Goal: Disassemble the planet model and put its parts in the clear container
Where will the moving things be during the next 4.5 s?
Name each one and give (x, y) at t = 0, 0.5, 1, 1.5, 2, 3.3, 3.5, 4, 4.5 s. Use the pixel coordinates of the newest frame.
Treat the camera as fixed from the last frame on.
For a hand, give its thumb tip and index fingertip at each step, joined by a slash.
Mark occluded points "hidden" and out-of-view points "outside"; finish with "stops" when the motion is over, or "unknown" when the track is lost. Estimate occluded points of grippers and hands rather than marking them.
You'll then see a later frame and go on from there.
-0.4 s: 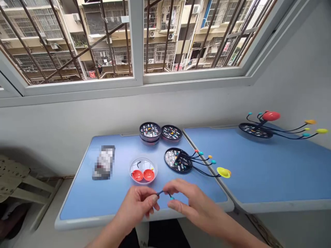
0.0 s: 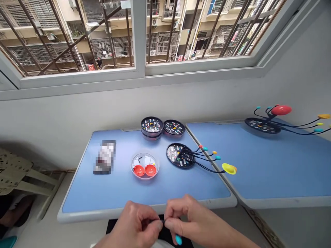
short black rod with teal planet: (172, 231) (172, 218) (159, 214) (159, 231) (146, 163) (143, 159) stops
black rod with red planet: (196, 151) (196, 151) (196, 151) (196, 151) (196, 151) hidden hidden hidden (186, 145)
left hand: (159, 224)/(160, 244) (142, 209)/(146, 211) (160, 214)/(157, 226) (160, 224)/(153, 237) (140, 163)/(143, 166) (180, 154)/(182, 149) (182, 152)/(185, 150) (181, 153)/(183, 155) (181, 156)/(182, 150)
right hand: (169, 224)/(169, 234) (173, 213)/(177, 224) (158, 207)/(162, 215) (167, 236)/(172, 233) (156, 162)/(153, 163) (181, 146)/(184, 146) (180, 148)/(184, 149) (186, 145)/(184, 147) (188, 145)/(183, 148)

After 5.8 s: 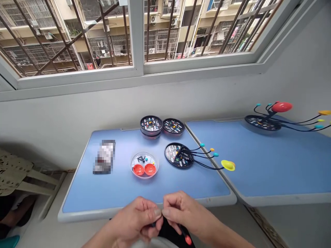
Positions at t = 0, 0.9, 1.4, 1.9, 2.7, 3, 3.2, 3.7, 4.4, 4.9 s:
black rod with red planet: (180, 228) (162, 201) (158, 206) (148, 156) hidden hidden hidden hidden hidden hidden
longer black rod with teal planet: (195, 149) (195, 149) (195, 149) (195, 149) hidden hidden hidden (191, 139) (181, 189) (156, 205)
left hand: (161, 207)/(157, 229) (155, 202)/(153, 216) (156, 198)/(153, 216) (142, 157)/(147, 159) (149, 157)/(151, 152) (181, 160)/(182, 153) (182, 153)/(183, 149) (179, 150)/(182, 149) (168, 194)/(168, 188) (159, 199)/(160, 199)
right hand: (164, 209)/(171, 219) (164, 190)/(163, 195) (161, 210)/(167, 212) (153, 158)/(150, 160) (190, 147)/(185, 144) (181, 149)/(182, 147) (179, 148)/(182, 147) (189, 138)/(187, 139) (164, 210)/(154, 206) (160, 202)/(162, 211)

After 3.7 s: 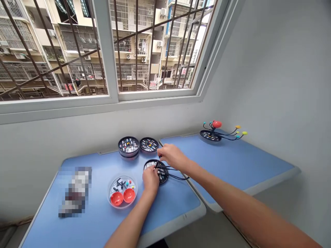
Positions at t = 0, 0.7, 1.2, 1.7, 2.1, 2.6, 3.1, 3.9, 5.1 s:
black round planet model base: (160, 172) (153, 172) (153, 172) (153, 172) (153, 172) (153, 172) (153, 172) (153, 172) (158, 172)
longer black rod with teal planet: (161, 158) (152, 214) (132, 240) outside outside outside (99, 228) hidden hidden
long black rod with orange planet: (168, 168) (168, 168) (168, 168) (168, 168) (168, 168) (168, 168) (168, 168) (168, 168) (171, 154)
left hand: (155, 169)/(158, 168) (144, 223)/(145, 215) (134, 232)/(137, 231) outside (118, 246)/outside outside (104, 224)/(106, 242) (128, 184)/(134, 182) (157, 172)/(158, 165)
right hand: (161, 157)/(160, 158) (139, 244)/(130, 244) (137, 236)/(139, 247) outside outside outside (147, 240)/outside (146, 175)/(144, 176) (157, 158)/(155, 162)

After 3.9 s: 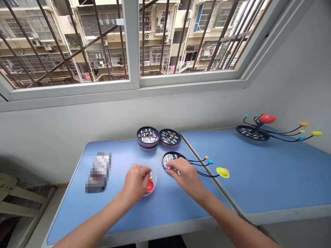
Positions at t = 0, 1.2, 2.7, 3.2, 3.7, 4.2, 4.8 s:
black round planet model base: (173, 161) (181, 166) (176, 166) stops
long black rod with orange planet: (197, 161) (201, 150) (187, 239) (162, 241) (157, 239) (125, 175) (143, 170)
left hand: (147, 173)/(153, 172) (179, 166)/(180, 159) (142, 221)/(135, 230) (159, 244)/outside (160, 234)/outside (132, 176)/(129, 187) (141, 169)/(142, 169)
right hand: (167, 168)/(165, 168) (183, 152)/(181, 156) (178, 233)/(180, 238) outside/(162, 240) outside (167, 209)/(171, 221) (151, 173)/(150, 176)

